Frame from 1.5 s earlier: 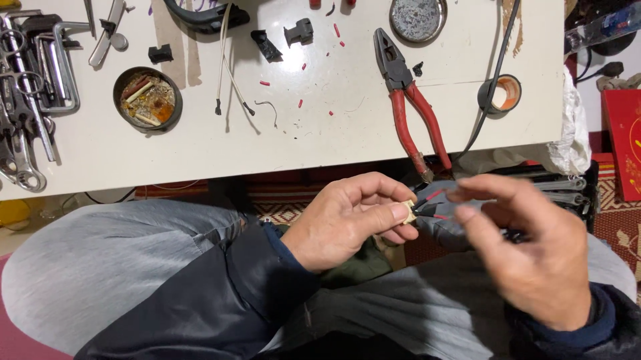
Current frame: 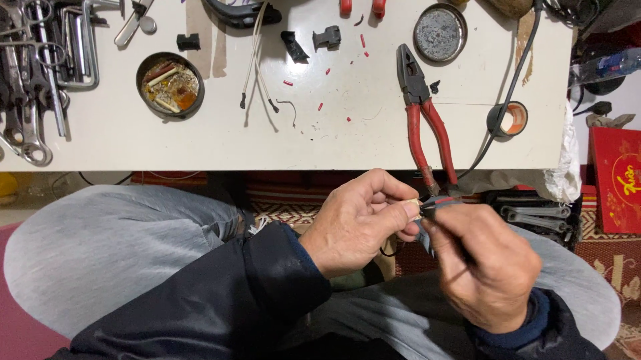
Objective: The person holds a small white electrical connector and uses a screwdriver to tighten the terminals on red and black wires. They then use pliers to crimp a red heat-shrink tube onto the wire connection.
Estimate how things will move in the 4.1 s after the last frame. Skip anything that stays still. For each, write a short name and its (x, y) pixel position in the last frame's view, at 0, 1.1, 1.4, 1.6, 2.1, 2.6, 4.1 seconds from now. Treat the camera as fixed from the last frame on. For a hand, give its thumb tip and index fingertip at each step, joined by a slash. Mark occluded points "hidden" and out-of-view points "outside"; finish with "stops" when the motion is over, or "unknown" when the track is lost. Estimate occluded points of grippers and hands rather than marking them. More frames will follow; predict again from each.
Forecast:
small white connector with red and black wires: (415, 208) (419, 213) (414, 219) (413, 222) (415, 215) (415, 219) (418, 225)
blue-handled screwdriver: (451, 205) (482, 236) (493, 246) (491, 247) (495, 259) (468, 253) (482, 244)
left hand: (414, 207)/(413, 203) (419, 215)/(422, 222) (413, 209)/(415, 217) (416, 211)/(417, 215) (423, 220)/(424, 213) (417, 224)/(429, 210) (418, 225)/(422, 213)
right hand: (431, 220)/(429, 215) (429, 213)/(449, 215) (434, 221)/(436, 222) (439, 220)/(443, 225) (441, 226)/(446, 212) (428, 221)/(427, 225) (435, 231)/(436, 226)

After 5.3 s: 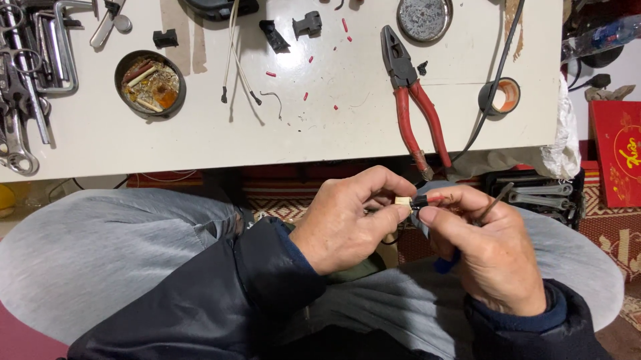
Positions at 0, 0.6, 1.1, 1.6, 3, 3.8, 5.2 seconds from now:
blue-handled screwdriver: (471, 228) (458, 233) (468, 237) (460, 241) (461, 234) (471, 236) (442, 240)
left hand: (405, 209)/(411, 198) (403, 206)/(409, 193) (404, 205)/(413, 189) (406, 201)/(421, 191) (412, 213)/(425, 204) (408, 212)/(420, 205) (399, 197)/(404, 182)
right hand: (425, 212)/(428, 202) (427, 210)/(428, 202) (490, 227)/(455, 206) (447, 241)/(438, 216) (435, 235)/(440, 226) (429, 234)/(431, 228) (428, 199)/(421, 198)

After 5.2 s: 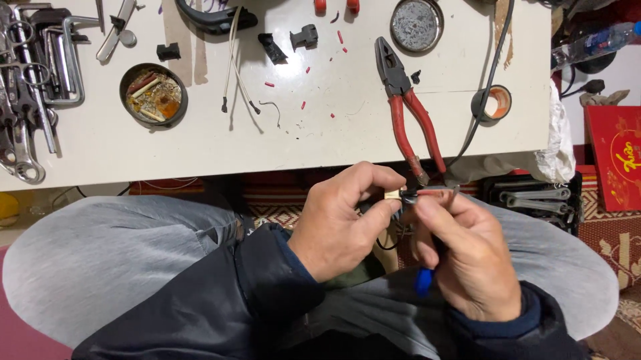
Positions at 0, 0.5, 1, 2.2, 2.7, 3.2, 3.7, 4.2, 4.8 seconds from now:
blue-handled screwdriver: (437, 243) (442, 245) (447, 242) (453, 218) (458, 220) (469, 223) (446, 226) (446, 223) (450, 230)
left hand: (394, 201)/(399, 186) (395, 209)/(404, 198) (400, 210)/(401, 196) (395, 213)/(408, 201) (408, 210)/(409, 189) (403, 206)/(406, 190) (405, 206)/(401, 193) (409, 214)/(414, 192) (404, 210)/(407, 194)
right hand: (422, 203)/(416, 202) (413, 214)/(416, 210) (422, 209)/(416, 205) (421, 211)/(422, 207) (426, 206)/(431, 198) (438, 195)/(434, 197) (418, 201)/(423, 200) (423, 209)/(430, 205) (418, 205)/(420, 201)

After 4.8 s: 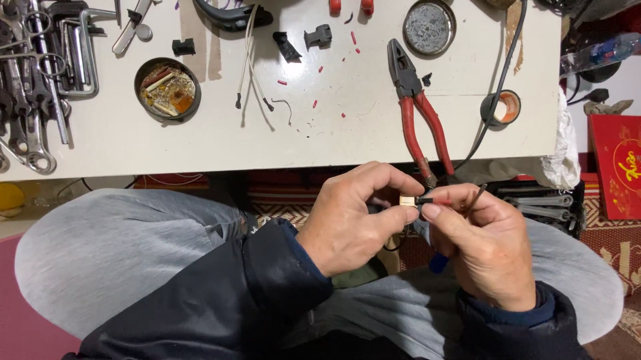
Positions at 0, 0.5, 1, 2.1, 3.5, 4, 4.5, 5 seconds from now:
blue-handled screwdriver: (458, 232) (459, 224) (464, 229) (457, 225) (449, 245) (458, 238) (472, 229) (478, 233)
left hand: (413, 210)/(417, 195) (419, 210)/(420, 198) (421, 210)/(420, 192) (419, 211)/(414, 195) (416, 211)/(420, 182) (415, 213)/(421, 186) (418, 221)/(427, 191) (421, 222)/(428, 196)
right hand: (427, 207)/(428, 203) (431, 211)/(429, 209) (432, 212)/(428, 210) (424, 209)/(425, 204) (426, 221)/(414, 221) (431, 224)/(417, 219) (438, 228)/(429, 211) (438, 230)/(428, 228)

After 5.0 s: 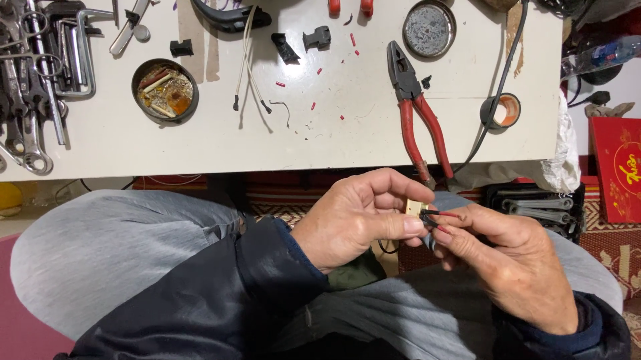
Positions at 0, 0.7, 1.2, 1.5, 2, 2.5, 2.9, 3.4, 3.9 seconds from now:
small white connector with red and black wires: (416, 210) (416, 210) (419, 210) (420, 209) (418, 212) (414, 217) (415, 223) (407, 221) (412, 213)
blue-handled screwdriver: (479, 237) (488, 237) (487, 243) (488, 244) (478, 244) (478, 244) (471, 245) (464, 244) (476, 236)
left hand: (421, 227)/(428, 200) (420, 224)/(433, 202) (421, 228)/(429, 202) (423, 225)/(433, 200) (420, 228)/(432, 201) (414, 227)/(427, 212) (411, 235)/(430, 218) (403, 230)/(421, 210) (413, 225)/(425, 204)
right hand: (438, 234)/(428, 232) (445, 239)/(440, 250) (444, 237)/(434, 246) (443, 237)/(434, 244) (436, 239)/(430, 243) (437, 245)/(425, 236) (435, 246)/(427, 245) (428, 242)/(423, 246) (440, 235)/(429, 232)

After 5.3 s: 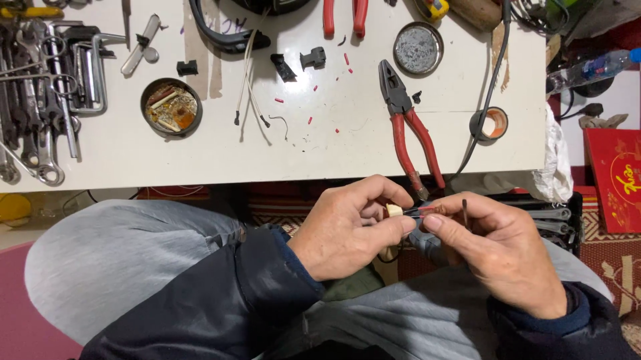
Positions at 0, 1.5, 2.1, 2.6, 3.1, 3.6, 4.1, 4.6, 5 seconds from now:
small white connector with red and black wires: (396, 211) (354, 125) (341, 101) (350, 86) (343, 98) (340, 92) (341, 96) (330, 88) (304, 25)
blue-handled screwdriver: (466, 225) (457, 135) (468, 131) (442, 107) (436, 106) (450, 87) (436, 106) (425, 112) (382, 135)
left hand: (412, 223)/(405, 210) (375, 128)/(381, 140) (352, 93)/(354, 113) (365, 85)/(367, 105) (371, 84)/(372, 100) (364, 87)/(366, 88) (358, 80)/(363, 86) (349, 74)/(352, 89) (312, 6)/(320, 17)
right hand: (428, 222)/(422, 218) (407, 126)/(403, 117) (451, 74)/(439, 89) (379, 107)/(394, 76) (390, 104)/(393, 130) (396, 83)/(387, 73) (392, 104)/(385, 112) (385, 88)/(380, 100) (358, 114)/(353, 107)

